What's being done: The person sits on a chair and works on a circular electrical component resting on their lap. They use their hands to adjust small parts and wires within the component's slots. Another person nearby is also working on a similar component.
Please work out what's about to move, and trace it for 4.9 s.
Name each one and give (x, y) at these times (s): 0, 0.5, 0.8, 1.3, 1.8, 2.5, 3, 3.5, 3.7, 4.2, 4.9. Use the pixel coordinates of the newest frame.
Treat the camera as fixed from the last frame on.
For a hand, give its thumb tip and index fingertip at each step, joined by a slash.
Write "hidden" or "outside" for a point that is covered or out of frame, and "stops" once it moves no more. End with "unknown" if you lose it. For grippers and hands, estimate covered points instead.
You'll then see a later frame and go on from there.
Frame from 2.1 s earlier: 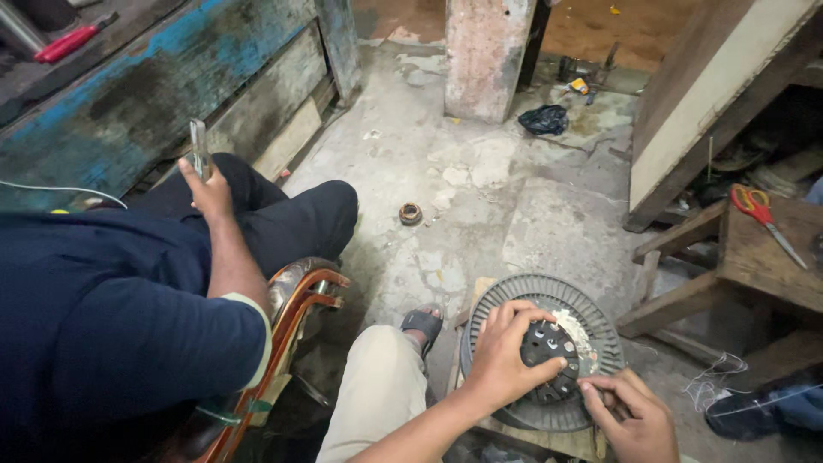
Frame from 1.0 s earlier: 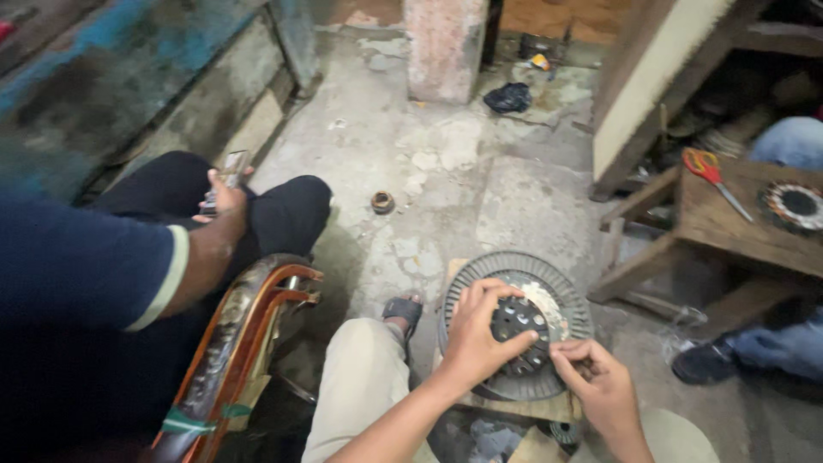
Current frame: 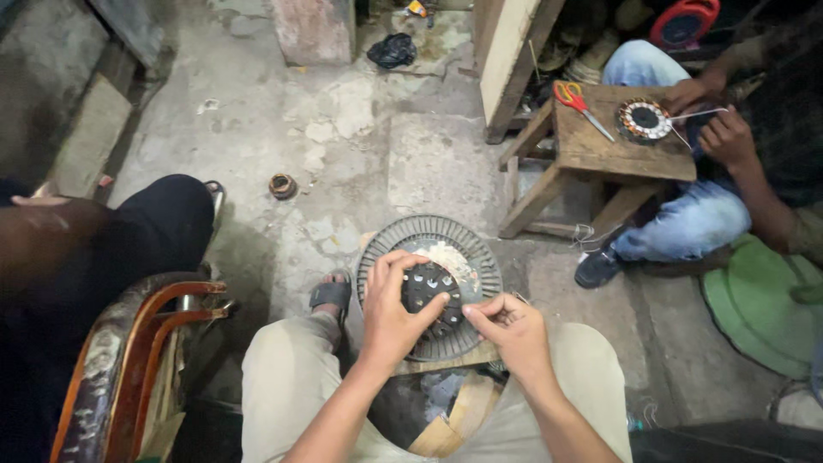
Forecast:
round black slotted motor stator: (428, 295) (425, 290) (427, 292) (426, 292) (425, 292) (432, 292) (434, 298) (459, 299) (459, 297) (441, 298) (431, 295)
left hand: (445, 296)/(422, 260) (441, 291)/(417, 256) (441, 292)/(418, 256) (442, 293)/(418, 256) (442, 291)/(418, 255) (449, 307)/(427, 260) (454, 306)/(434, 266) (463, 311)/(446, 269) (464, 309)/(445, 268) (457, 300)/(435, 262) (447, 297)/(421, 260)
right hand: (471, 310)/(477, 314) (474, 302)/(480, 307) (476, 298)/(481, 304) (476, 302)/(482, 305) (470, 304)/(475, 306) (480, 299)/(487, 311) (484, 286)/(486, 284) (495, 307)/(492, 291) (500, 311)/(497, 302) (487, 307)/(484, 298) (472, 307)/(468, 303)

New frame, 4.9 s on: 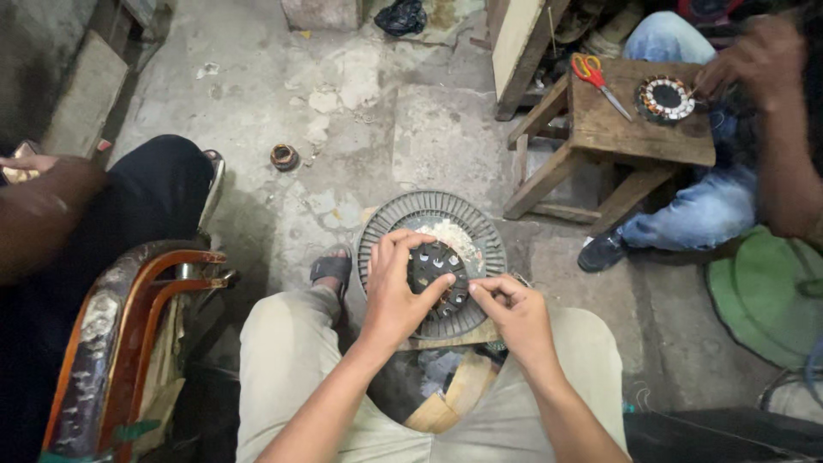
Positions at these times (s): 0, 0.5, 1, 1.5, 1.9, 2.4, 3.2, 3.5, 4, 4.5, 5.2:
round black slotted motor stator: (433, 275) (441, 275) (456, 272) (449, 280) (442, 279) (442, 283) (443, 282) (448, 283) (440, 276) stops
left hand: (450, 279)/(425, 238) (460, 277)/(434, 237) (470, 281)/(449, 241) (469, 282)/(444, 243) (461, 282)/(438, 246) (461, 285)/(438, 247) (464, 285)/(439, 247) (464, 291)/(445, 252) (452, 276)/(434, 242) (451, 276)/(432, 239) (455, 292)/(438, 244)
right hand: (474, 289)/(469, 285) (488, 298)/(491, 291) (513, 272)/(497, 268) (497, 286)/(492, 278) (490, 275)/(487, 271) (487, 270)/(485, 267) (493, 264)/(493, 264) (468, 287)/(471, 281) (489, 297)/(483, 286) (478, 297)/(478, 289) (474, 287)/(458, 290)

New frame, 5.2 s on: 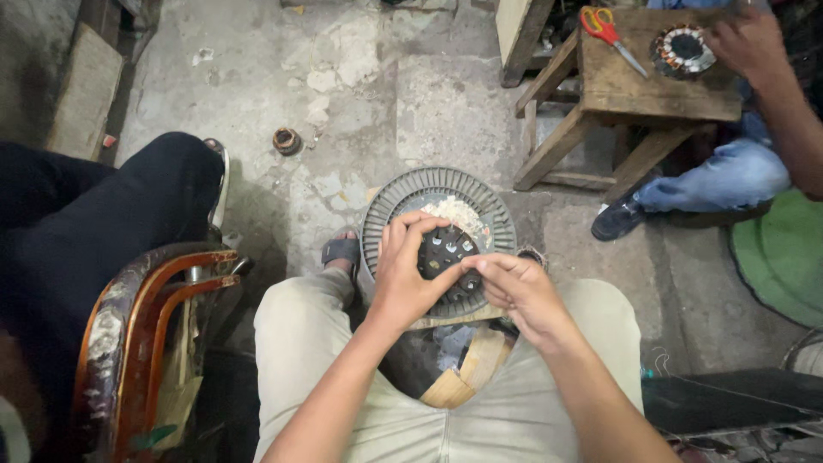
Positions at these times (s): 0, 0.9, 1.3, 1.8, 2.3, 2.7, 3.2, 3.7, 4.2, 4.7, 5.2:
left hand: (462, 273)/(442, 225) (458, 258)/(432, 224) (458, 257)/(432, 222) (459, 256)/(433, 221) (458, 255)/(431, 221) (453, 256)/(438, 219) (463, 268)/(437, 225) (464, 268)/(440, 226) (462, 265)/(441, 224) (462, 261)/(438, 219) (460, 268)/(441, 222)
right hand: (483, 266)/(467, 270) (486, 275)/(488, 268) (491, 276)/(489, 268) (485, 277)/(486, 265) (491, 273)/(486, 265) (482, 267)/(465, 263) (494, 250)/(488, 249) (492, 245)/(490, 245) (483, 275)/(477, 266) (491, 280)/(487, 267) (476, 256)/(463, 253)

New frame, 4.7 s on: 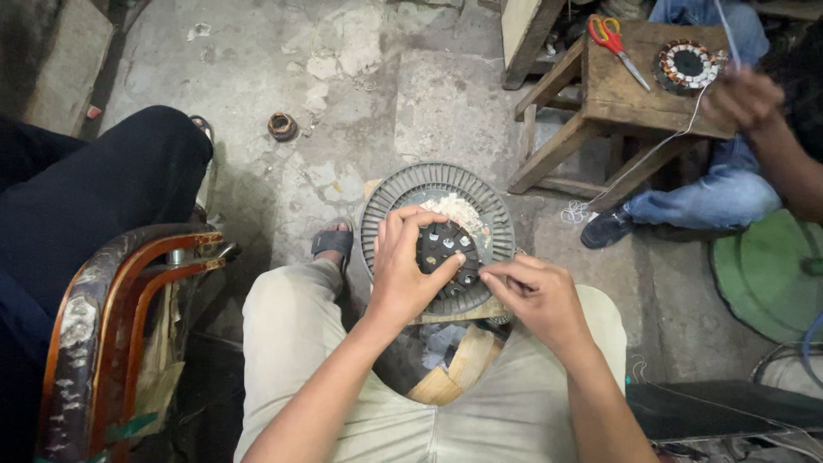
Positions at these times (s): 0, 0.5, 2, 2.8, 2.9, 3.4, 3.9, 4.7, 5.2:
right hand: (488, 282)/(484, 269) (474, 257)/(461, 254) (474, 290)/(472, 282) (493, 252)/(486, 254) (487, 251)/(483, 252) (491, 278)/(486, 268) (485, 279)/(485, 271) (483, 259)/(474, 254) (484, 253)/(482, 251)

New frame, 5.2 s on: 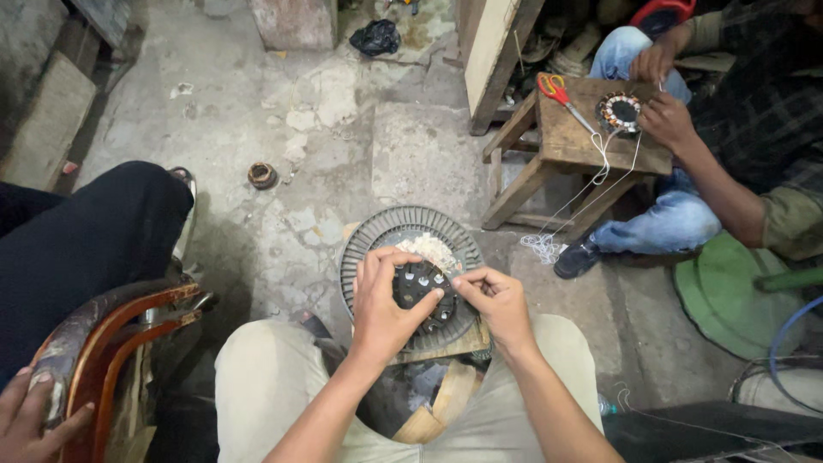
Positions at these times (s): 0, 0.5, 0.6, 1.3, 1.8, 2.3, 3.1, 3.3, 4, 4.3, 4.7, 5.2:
round black slotted motor stator: (420, 295) (420, 294) (421, 294) (418, 294) (419, 292) (420, 293) (415, 293) (418, 294) (421, 298) (421, 301) (410, 311) (398, 317)
left hand: (439, 294)/(414, 260) (438, 294)/(413, 258) (439, 294)/(414, 258) (436, 292)/(413, 258) (436, 292)/(413, 257) (431, 292)/(417, 258) (434, 299)/(411, 257) (433, 297)/(413, 259) (436, 299)/(417, 265) (437, 305)/(419, 270) (422, 313)/(407, 276) (404, 323)/(397, 284)
right hand: (459, 285)/(457, 283) (460, 278)/(459, 276) (461, 279)/(461, 279) (455, 313)/(456, 306) (460, 318)/(458, 312) (446, 303)/(437, 297) (452, 294)/(441, 295) (457, 290)/(450, 290) (446, 282)/(445, 282) (441, 295)/(443, 288) (436, 310)/(438, 302) (428, 325)/(438, 321)

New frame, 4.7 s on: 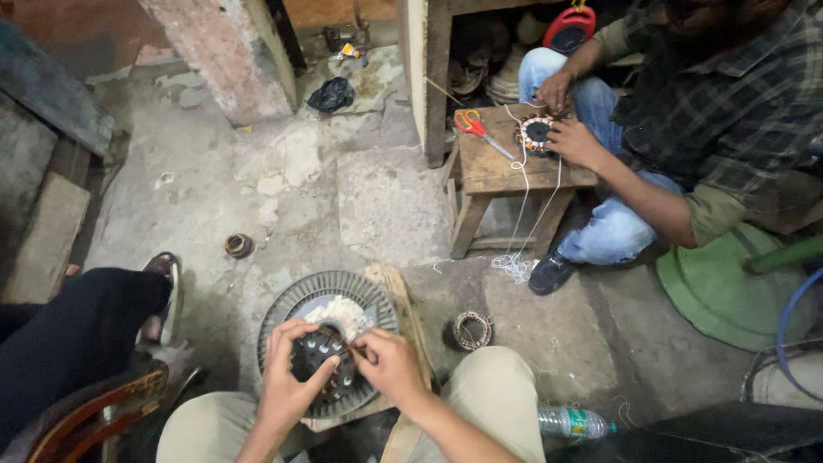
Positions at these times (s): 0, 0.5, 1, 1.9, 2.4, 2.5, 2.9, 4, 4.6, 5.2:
round black slotted motor stator: (320, 361) (322, 366) (322, 364) (311, 355) (305, 344) (305, 343) (305, 341) (328, 349) (305, 347) (309, 346)
left hand: (335, 361)/(314, 330) (333, 369)/(318, 335) (334, 368)/(319, 334) (323, 350)/(299, 323) (318, 338)/(293, 312) (319, 337)/(294, 312) (320, 336)/(293, 312) (323, 353)/(297, 323) (320, 343)/(293, 318) (325, 345)/(298, 313)
right hand: (354, 353)/(357, 345) (352, 369)/(361, 362) (355, 368)/(361, 362) (357, 359)/(354, 348) (357, 345)/(353, 337) (355, 347)/(352, 337) (340, 361)/(344, 358) (358, 343)/(357, 335) (363, 356)/(362, 348) (334, 342)/(331, 338)

